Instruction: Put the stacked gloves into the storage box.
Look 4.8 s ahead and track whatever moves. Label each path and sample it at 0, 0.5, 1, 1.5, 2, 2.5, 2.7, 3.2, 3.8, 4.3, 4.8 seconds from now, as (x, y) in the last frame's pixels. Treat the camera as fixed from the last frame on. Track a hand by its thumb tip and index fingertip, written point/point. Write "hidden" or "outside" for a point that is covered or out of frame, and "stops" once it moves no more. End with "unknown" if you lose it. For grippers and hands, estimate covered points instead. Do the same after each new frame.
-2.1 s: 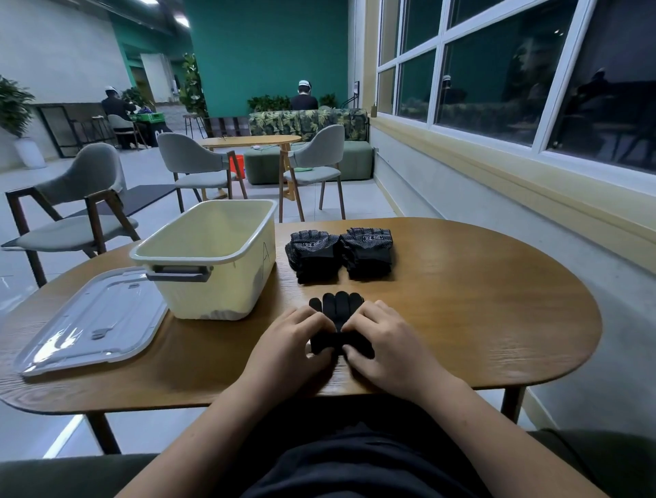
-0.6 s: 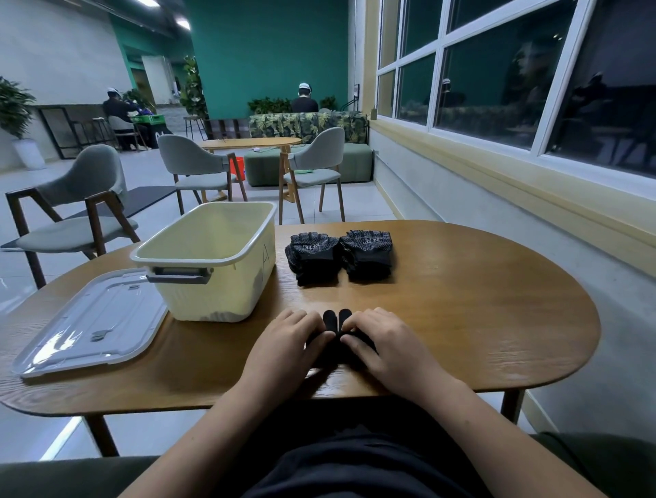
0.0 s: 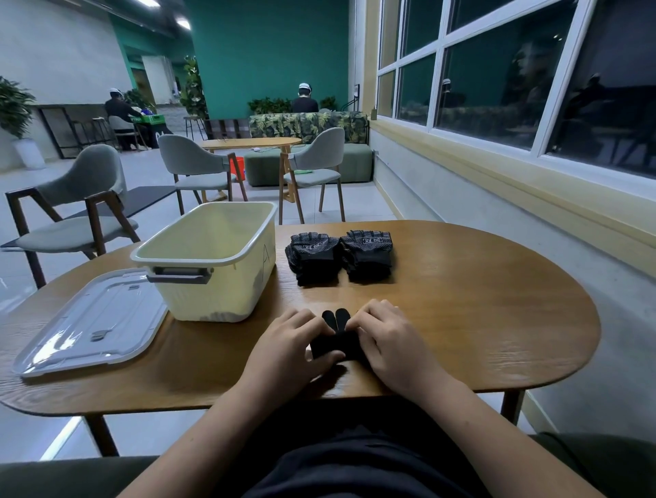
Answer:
pair of black knit gloves: (337, 339) (336, 339) (340, 341) (339, 342) (336, 334) (331, 298) (303, 249) (219, 221) hidden hidden hidden
left hand: (340, 353)/(329, 337) (330, 334)/(323, 330) (338, 344)/(324, 333) (327, 327)/(329, 329) (326, 343)/(330, 321) (323, 307)/(324, 289) (288, 256)/(292, 239) (207, 229)/(211, 215) (229, 221)/(230, 209) (317, 233)/(318, 227) (313, 263)/(313, 260)
right hand: (362, 331)/(353, 330) (347, 340)/(347, 326) (353, 328)/(351, 331) (343, 346)/(348, 333) (355, 322)/(351, 321) (342, 308)/(338, 288) (314, 257)/(310, 241) (230, 222)/(232, 212) (257, 210)/(257, 203) (341, 233)/(340, 231) (362, 260)/(364, 262)

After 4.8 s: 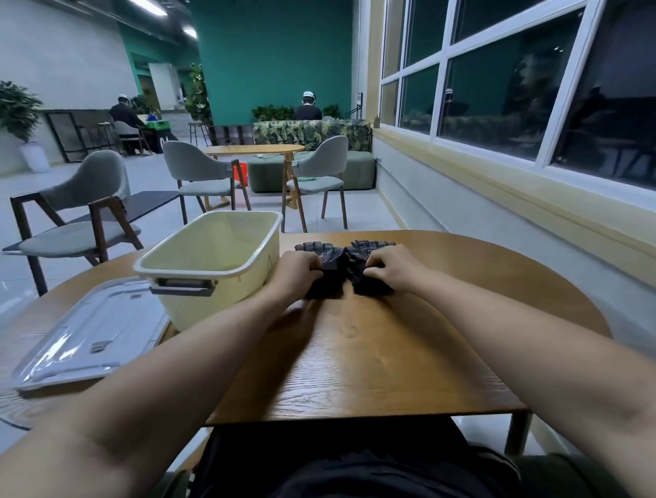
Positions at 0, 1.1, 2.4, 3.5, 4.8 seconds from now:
black dotted work glove: (322, 258) (329, 314) (354, 350) (358, 357) (358, 357)
black dotted work glove: (367, 255) (366, 257) (364, 257) (332, 257) (362, 299)
left hand: (318, 274)/(317, 271) (340, 350)/(342, 347) (344, 326)/(347, 323) (341, 249)/(327, 236) (353, 326)/(352, 319)
right hand: (367, 272)/(370, 273) (367, 271)/(372, 274) (374, 264)/(375, 271) (343, 226)/(334, 231) (372, 247)/(331, 282)

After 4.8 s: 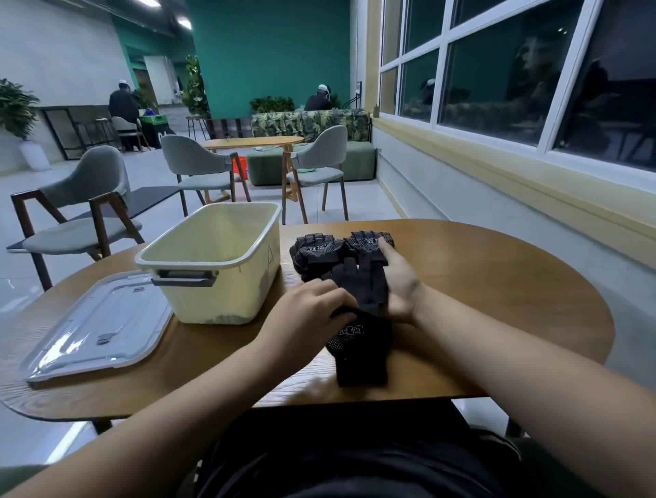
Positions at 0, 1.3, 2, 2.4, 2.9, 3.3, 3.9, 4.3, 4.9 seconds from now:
black dotted work glove: (362, 286) (360, 334) (356, 333) (356, 333) (356, 333) (353, 330) stops
left hand: (353, 313)/(353, 306) (360, 361)/(364, 342) (355, 358)/(360, 322) (357, 339)/(359, 306) (360, 347)/(360, 321) (353, 378)/(353, 361) (343, 351)/(340, 350) (346, 368)/(351, 359) (337, 350)/(340, 347)
right hand: (372, 235)/(332, 271) (369, 245)/(360, 254) (361, 334)/(367, 299) (361, 334)/(368, 298) (369, 326)/(369, 292) (358, 378)/(358, 360) (369, 350)/(371, 353) (377, 355)/(368, 355) (366, 345)/(366, 348)

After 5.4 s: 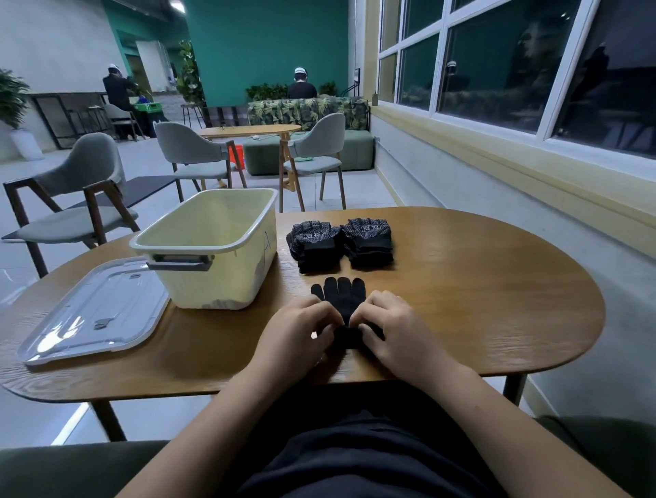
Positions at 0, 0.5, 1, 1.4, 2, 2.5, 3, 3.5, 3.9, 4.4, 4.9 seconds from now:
black dotted work glove: (343, 313) (344, 314) (345, 319) (342, 318) (342, 321) (344, 322) (342, 322) (340, 327) (341, 322) (343, 320) (341, 326)
left hand: (332, 331)/(340, 326) (336, 339)/(338, 327) (331, 322)/(330, 325) (335, 335)/(337, 326) (335, 326)/(331, 320) (328, 322)/(333, 319) (333, 335)/(336, 316) (329, 322)/(325, 324) (324, 320)/(327, 317) (329, 331)/(327, 318) (326, 314)/(325, 315)
right hand: (363, 330)/(355, 328) (361, 338)/(357, 330) (366, 321)/(368, 328) (366, 325)/(356, 326) (354, 324)/(354, 321) (366, 318)/(356, 318) (356, 333)/(353, 319) (356, 322)/(358, 320) (370, 317)/(360, 316) (358, 329)/(355, 313) (359, 313)/(356, 314)

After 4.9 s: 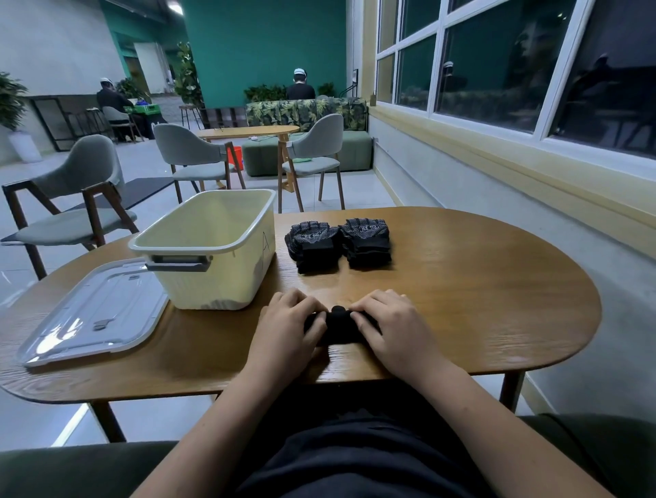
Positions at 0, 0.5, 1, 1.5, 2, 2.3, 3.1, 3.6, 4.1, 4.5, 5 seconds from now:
black dotted work glove: (339, 328) (340, 320) (337, 308) (292, 215) (221, 194) (231, 241) stops
black dotted work glove: (339, 325) (340, 318) (337, 306) (292, 215) (221, 194) (231, 241) stops
black dotted work glove: (313, 237) (313, 237) (313, 237) (313, 237) (313, 237) (313, 237) (313, 237) (318, 234) (324, 259) (329, 292) (340, 310)
black dotted work glove: (365, 233) (365, 233) (365, 233) (365, 233) (365, 233) (365, 233) (365, 233) (358, 228) (360, 230) (361, 223) (359, 200)
left hand: (324, 314)/(323, 315) (328, 322)/(327, 311) (327, 311)/(329, 290) (280, 226)/(286, 205) (211, 199)/(214, 186) (215, 218)/(222, 192) (324, 231)/(327, 224) (314, 247)/(313, 248) (325, 282)/(324, 281) (340, 306)/(335, 300) (345, 322)/(344, 304)
right hand: (357, 313)/(354, 314) (357, 302)/(358, 305) (350, 309)/(344, 294) (306, 221)/(305, 208) (233, 192)/(237, 185) (240, 195)/(245, 180) (349, 228)/(349, 227) (367, 248)/(370, 251) (374, 221)/(374, 227) (379, 205)/(378, 212) (374, 180)/(376, 194)

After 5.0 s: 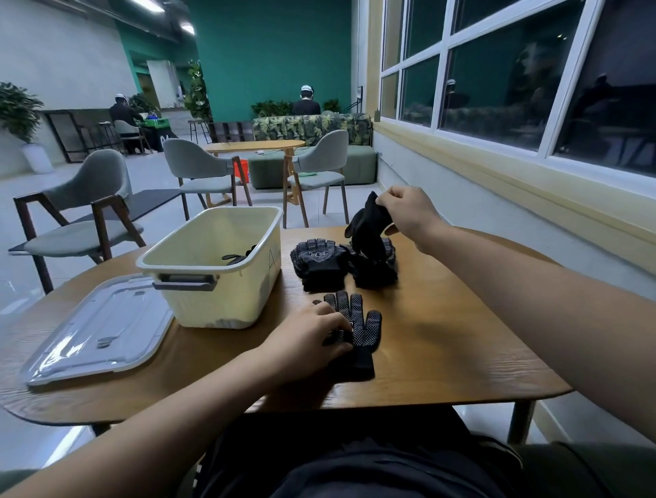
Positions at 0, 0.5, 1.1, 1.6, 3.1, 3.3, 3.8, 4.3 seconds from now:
black dotted work glove: (348, 335) (359, 350) stops
black dotted work glove: (369, 226) (351, 245) (325, 266) (347, 246) (358, 335) (359, 336) (355, 342) (356, 343)
left hand: (351, 343)/(351, 324) (343, 270)/(337, 258) (330, 227)/(332, 225) (348, 230)/(347, 228) (369, 374)/(373, 368) (373, 377)/(376, 371) (357, 373)/(366, 368) (364, 395)/(365, 371)
right hand: (381, 200)/(384, 213) (362, 205)/(360, 210) (348, 202)/(326, 230) (358, 223)/(317, 279) (367, 258)/(346, 281) (373, 258)/(354, 272) (368, 311)/(365, 290) (373, 313)/(366, 299)

